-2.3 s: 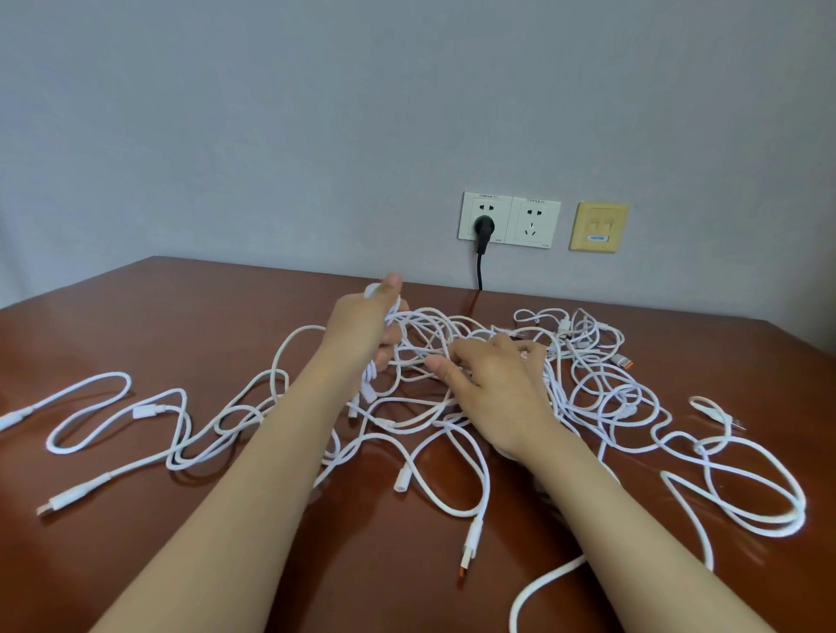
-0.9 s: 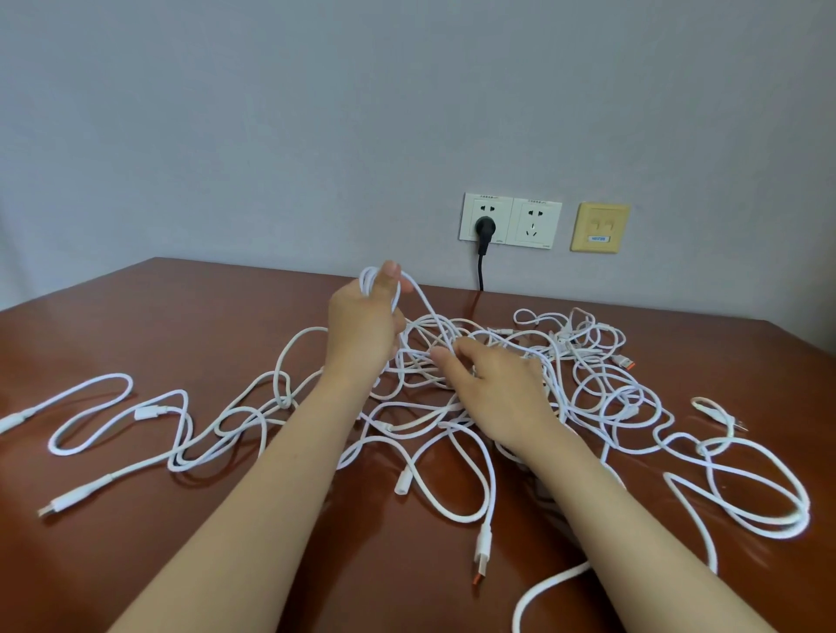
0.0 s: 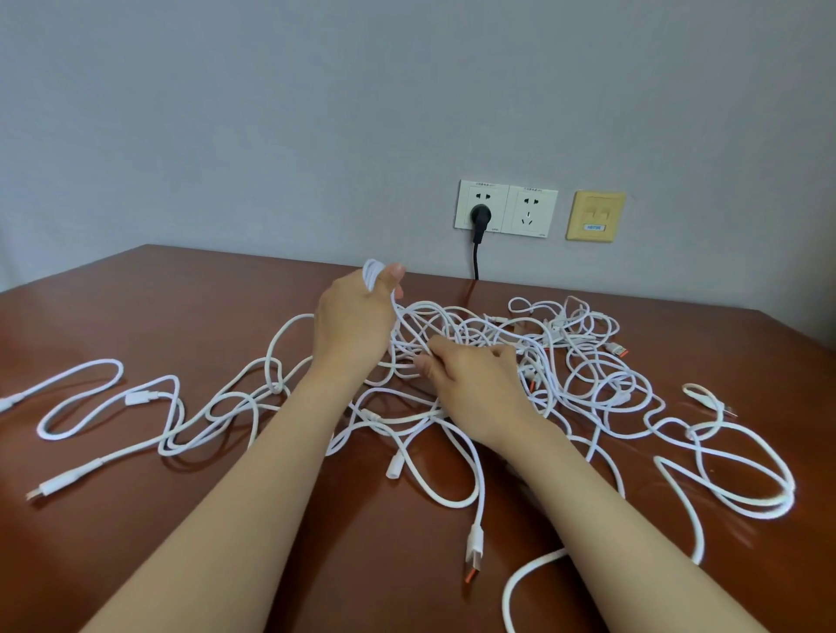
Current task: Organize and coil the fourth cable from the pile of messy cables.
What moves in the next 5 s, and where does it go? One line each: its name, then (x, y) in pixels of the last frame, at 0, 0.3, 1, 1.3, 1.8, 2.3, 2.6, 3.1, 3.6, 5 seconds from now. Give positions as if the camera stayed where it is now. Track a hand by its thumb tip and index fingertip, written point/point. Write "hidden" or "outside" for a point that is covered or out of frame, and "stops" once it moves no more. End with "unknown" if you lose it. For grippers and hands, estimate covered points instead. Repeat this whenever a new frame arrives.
white charging cable: (380, 285) (373, 281) (337, 299) (365, 280) (418, 323) (381, 319) (395, 311) (433, 330) (423, 321) (428, 302)
left hand: (395, 252)/(402, 297) (386, 253)/(399, 294) (322, 231)/(347, 264) (383, 258)/(388, 296) (440, 301)/(425, 345) (392, 247)/(408, 279) (412, 277)/(408, 310) (474, 318)/(457, 348) (448, 308)/(440, 336) (465, 295)/(452, 313)
right hand: (418, 346)/(438, 375) (419, 338)/(433, 373) (421, 347)/(423, 367) (424, 356)/(427, 372) (438, 326)/(433, 347) (436, 329)/(449, 350) (442, 318)/(440, 336) (472, 315)/(459, 331) (457, 320)/(449, 327) (448, 309)/(441, 317)

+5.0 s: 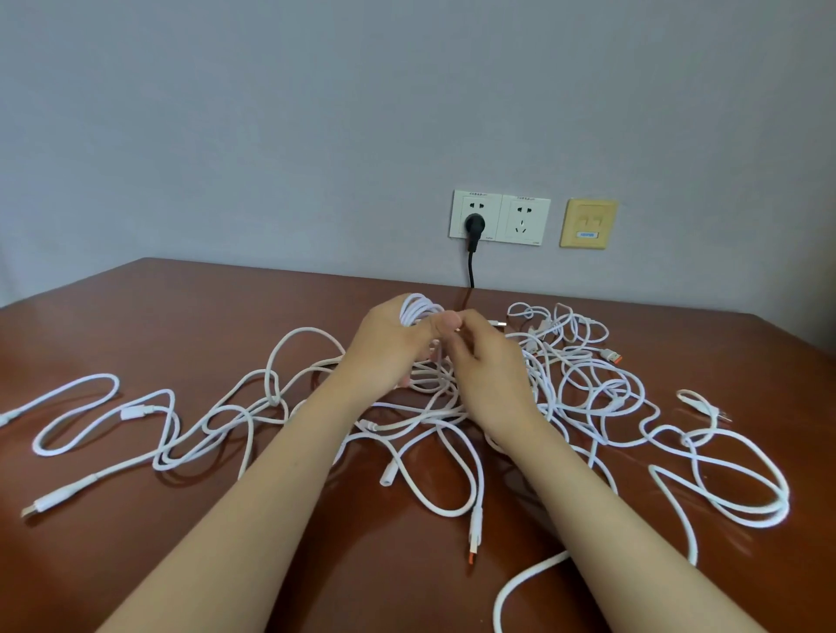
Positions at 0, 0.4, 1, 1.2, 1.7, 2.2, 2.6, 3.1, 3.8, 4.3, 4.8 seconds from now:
white charging cable: (419, 313) (413, 309) (345, 282) (353, 317) (360, 329) (431, 340) (456, 352) (456, 363) (464, 353) (459, 376) (488, 341)
left hand: (456, 306)/(443, 324) (448, 298)/(440, 322) (363, 257)/(377, 282) (339, 247)/(357, 274) (374, 278)/(383, 301) (430, 267)/(457, 345) (467, 293)/(473, 359) (478, 362)/(492, 361) (460, 368)/(447, 380) unknown
right hand: (440, 319)/(433, 327) (432, 328)/(424, 335) (403, 353)/(424, 381) (406, 355)/(419, 377) (451, 309)/(440, 337) (445, 300)/(424, 315) (449, 319)/(457, 364) (483, 290)/(505, 345) (476, 300)/(485, 359) (449, 319)/(457, 339) (462, 354)/(469, 367)

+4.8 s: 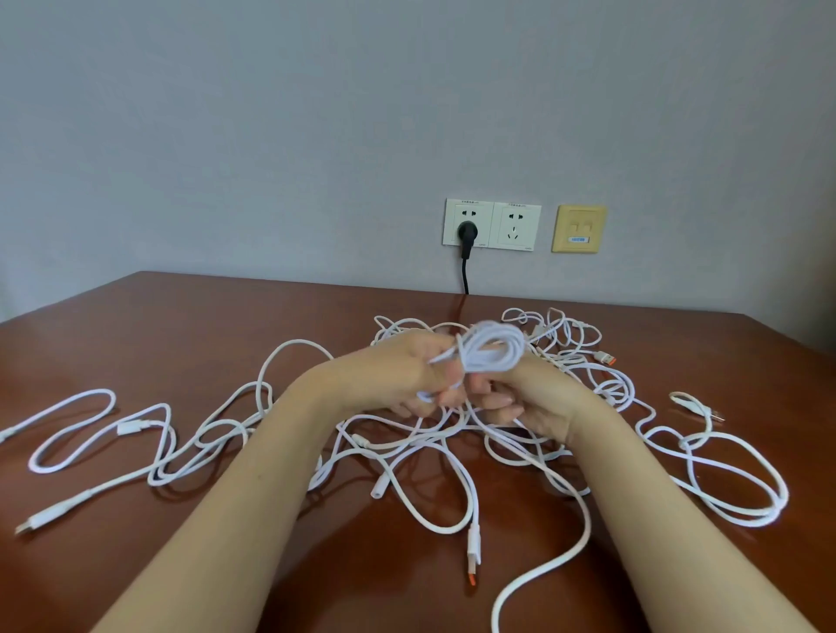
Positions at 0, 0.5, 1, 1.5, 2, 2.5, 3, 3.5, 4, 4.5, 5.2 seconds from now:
white charging cable: (481, 348) (421, 319) (428, 360) (493, 397) (456, 316) (412, 287) (410, 318) (478, 383) (440, 305) (420, 299) (433, 314)
left hand: (459, 374)/(466, 388) (414, 327)/(416, 314) (429, 360)/(428, 357) (473, 403)/(465, 393) (448, 327)/(450, 317) (402, 301)/(410, 303) (400, 326)/(401, 323) (467, 391)/(462, 383) (449, 317)/(428, 317) (422, 301)/(435, 306) (443, 328)/(454, 305)
right hand: (456, 361)/(463, 375) (412, 349)/(414, 370) (447, 342)/(443, 344) (467, 367)/(469, 365) (445, 332)/(437, 371) (444, 341)/(441, 361) (446, 326)/(446, 342) (462, 334)/(461, 339) (449, 323)/(460, 329) (437, 322)/(421, 309) (444, 315)/(447, 329)

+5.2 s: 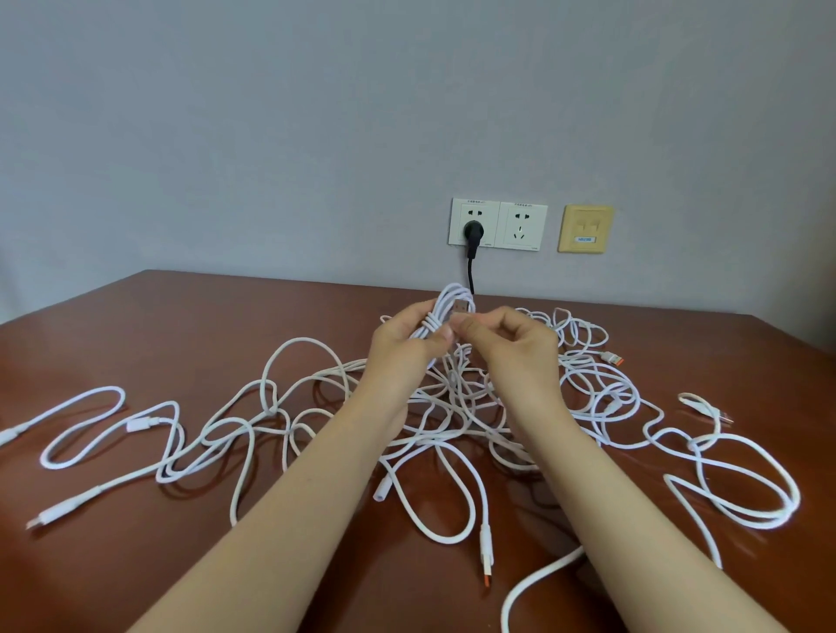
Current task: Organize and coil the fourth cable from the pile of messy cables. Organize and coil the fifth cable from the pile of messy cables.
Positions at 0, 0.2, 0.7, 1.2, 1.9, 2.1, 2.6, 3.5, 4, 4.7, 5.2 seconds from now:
white charging cable: (441, 313) (438, 312) (455, 326) (457, 329) (471, 326) (452, 329) (296, 267) outside outside outside outside
white charging cable: (99, 437) (99, 437) (99, 437) (99, 437) (99, 437) (99, 437) (99, 437) (99, 437) (99, 437) (70, 348) (137, 204)
left hand: (451, 328)/(463, 305) (448, 322)/(456, 302) (466, 332)/(479, 312) (460, 338)/(473, 308) (483, 330)/(482, 300) (460, 319)/(447, 295) (297, 246)/(253, 221) outside outside (60, 365)/(83, 383) (147, 228)/(178, 237)
right hand: (453, 315)/(456, 328) (448, 312)/(452, 322) (455, 338)/(453, 344) (469, 318)/(453, 331) (483, 308)/(468, 318) (458, 307)/(444, 307) (323, 298)/(332, 283) outside outside (108, 351)/(96, 362) (167, 281)/(174, 308)

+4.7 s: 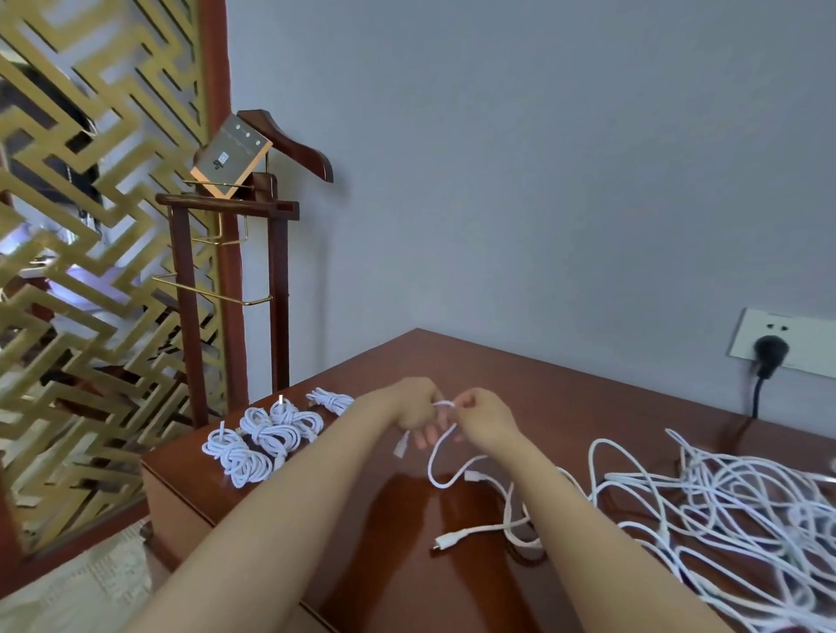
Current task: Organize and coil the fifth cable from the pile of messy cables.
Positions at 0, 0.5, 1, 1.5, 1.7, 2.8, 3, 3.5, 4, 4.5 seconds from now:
white charging cable: (444, 407) (550, 322) (788, 382) (829, 445) (830, 477) (824, 529) (811, 527) (805, 486) (782, 484) (722, 478)
left hand: (424, 414)/(440, 433) (519, 329)/(543, 340) (755, 374)/(792, 398) (779, 408)/(819, 404) (779, 450)/(826, 453) (781, 464)/(808, 513) (754, 459)/(783, 506) (802, 470)/outside (747, 445)/(790, 482) (681, 422)/(715, 448)
right hand: (451, 410)/(450, 420) (544, 378)/(554, 405) (762, 417)/(744, 439) outside outside (821, 490)/(790, 495) (795, 513)/(795, 524) (818, 504)/(818, 548) (800, 507)/outside (803, 510)/(806, 539)

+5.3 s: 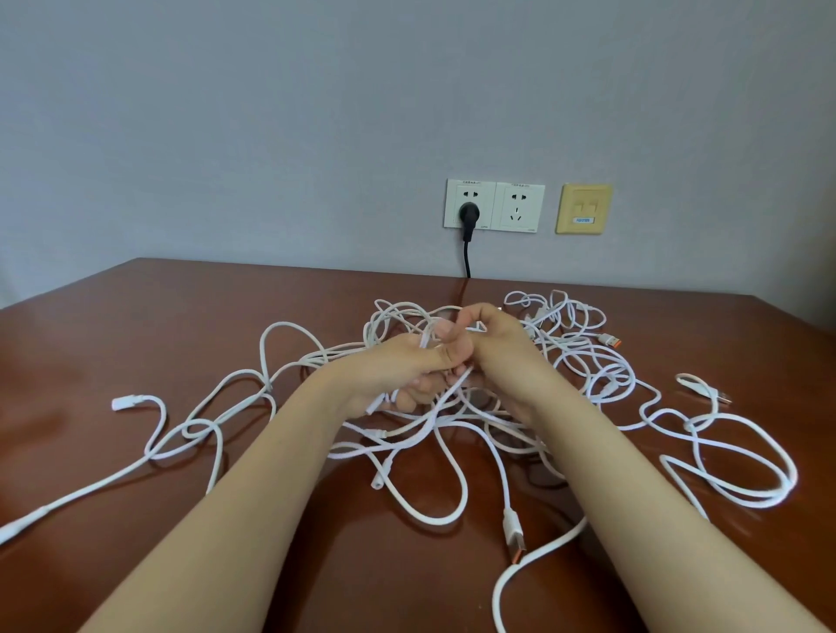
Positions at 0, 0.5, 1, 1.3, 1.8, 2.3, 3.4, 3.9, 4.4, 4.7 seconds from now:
white charging cable: (425, 359) (388, 317) (422, 315) (414, 310) (420, 308) (372, 321) (421, 354) (454, 361) (419, 313) (398, 307)
left hand: (475, 334)/(452, 377) (418, 295)/(397, 335) (443, 300)/(436, 348) (423, 298)/(435, 336) (428, 295)/(449, 318) (369, 286)/(391, 304) (417, 273)/(440, 347) unknown
right hand: (439, 335)/(453, 329) (451, 324)/(448, 336) (454, 313)/(446, 322) (448, 306)/(446, 319) (433, 321)/(447, 357) (426, 350)/(423, 368) (426, 331)/(431, 326) (451, 320)/(457, 336) (467, 292)/(451, 330) (445, 314)/(436, 338)

